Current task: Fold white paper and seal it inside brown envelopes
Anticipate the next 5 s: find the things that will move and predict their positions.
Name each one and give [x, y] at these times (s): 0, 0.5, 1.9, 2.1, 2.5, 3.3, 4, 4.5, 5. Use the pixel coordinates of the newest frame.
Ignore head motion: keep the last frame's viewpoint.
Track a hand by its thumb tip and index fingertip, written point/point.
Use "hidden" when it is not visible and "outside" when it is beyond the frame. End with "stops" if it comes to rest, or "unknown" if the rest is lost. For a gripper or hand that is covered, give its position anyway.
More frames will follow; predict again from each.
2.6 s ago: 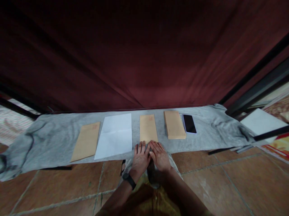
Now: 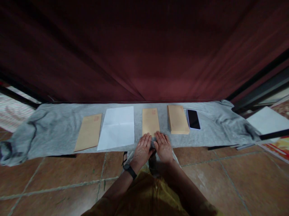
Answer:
brown envelope with red stamp box: [89, 132] [89, 132] [89, 132] [89, 132] [89, 132] [89, 132] [89, 132] [95, 132] [101, 132]
creased white paper sheet: [117, 127] [117, 127] [117, 127] [117, 127] [117, 127] [116, 114] [120, 126] stops
left hand: [151, 149]/[151, 137] [151, 148]/[151, 137] [155, 125]/[151, 117] [155, 120]/[150, 113] [158, 119]/[158, 114] [112, 102]/[110, 103] [83, 139]/[74, 141] unknown

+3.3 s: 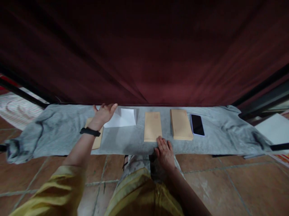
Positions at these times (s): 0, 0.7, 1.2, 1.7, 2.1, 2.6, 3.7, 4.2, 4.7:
brown envelope with red stamp box: [153, 126] [153, 126] [153, 126] [153, 126] [153, 126] [153, 126] [152, 124] [156, 120] [155, 123]
brown envelope with red stamp box: [94, 134] [94, 134] [99, 135] [104, 135] stops
creased white paper sheet: [119, 118] [122, 129] stops
left hand: [116, 105]/[114, 106] [86, 141]/[77, 142] unknown
right hand: [157, 149]/[157, 139] [157, 149]/[157, 139] [157, 149]/[157, 140] [157, 149]/[157, 140] [157, 149]/[157, 139] [160, 149]/[160, 140] [161, 140]/[161, 138] [161, 139]/[158, 137] [158, 141]/[159, 141]

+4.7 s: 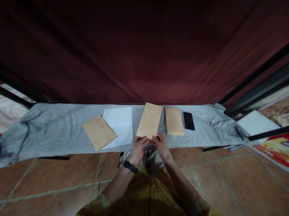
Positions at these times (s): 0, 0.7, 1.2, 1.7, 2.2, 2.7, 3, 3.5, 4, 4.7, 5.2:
left hand: [148, 136]/[144, 138] [145, 133]/[145, 133] [148, 134]/[144, 127] [149, 136]/[146, 134] [142, 137]/[142, 132] [146, 142]/[149, 138] [150, 149]/[151, 141] [151, 151]/[151, 140] [147, 150]/[151, 141] [148, 151]/[148, 140] [147, 150]/[148, 140]
right hand: [153, 136]/[153, 136] [154, 140]/[155, 130] [154, 133]/[152, 134] [151, 138]/[151, 138] [154, 142]/[152, 136] [153, 146]/[150, 138] [153, 146]/[150, 138] [156, 146]/[155, 138] [152, 147]/[150, 140] [156, 147]/[156, 138] [152, 146]/[151, 138]

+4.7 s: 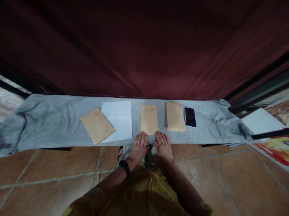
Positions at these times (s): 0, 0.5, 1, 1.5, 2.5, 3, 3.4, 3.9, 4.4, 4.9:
left hand: [147, 146]/[147, 135] [146, 145]/[147, 135] [146, 145]/[144, 135] [143, 134]/[142, 128] [150, 128]/[149, 127] [148, 133]/[147, 131] [146, 134]/[146, 129] [142, 133]/[142, 127] [147, 144]/[151, 136] [148, 147]/[151, 136]
right hand: [156, 142]/[155, 134] [151, 142]/[150, 133] [154, 142]/[153, 133] [155, 142]/[155, 133] [155, 135]/[153, 128] [153, 137]/[151, 131] [153, 136]/[151, 131] [153, 133]/[152, 133] stops

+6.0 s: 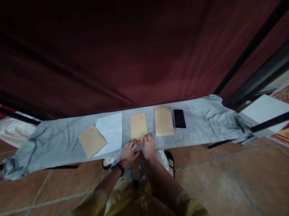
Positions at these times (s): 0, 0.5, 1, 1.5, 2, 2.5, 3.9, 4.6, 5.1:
right hand: [144, 140]/[142, 140] [145, 140]/[143, 141] [141, 150]/[137, 143] [144, 151]/[142, 143] [142, 152]/[141, 144] [136, 151]/[135, 143] [139, 153]/[137, 143] [144, 153]/[142, 144] [138, 152]/[137, 143]

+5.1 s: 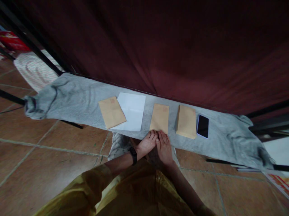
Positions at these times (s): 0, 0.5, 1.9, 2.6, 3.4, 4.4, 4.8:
right hand: [158, 141]/[157, 132] [164, 141]/[164, 133] [157, 111]/[159, 106] [166, 135]/[166, 126] [162, 143]/[162, 134] [163, 144]/[163, 134] [161, 144]/[165, 134]

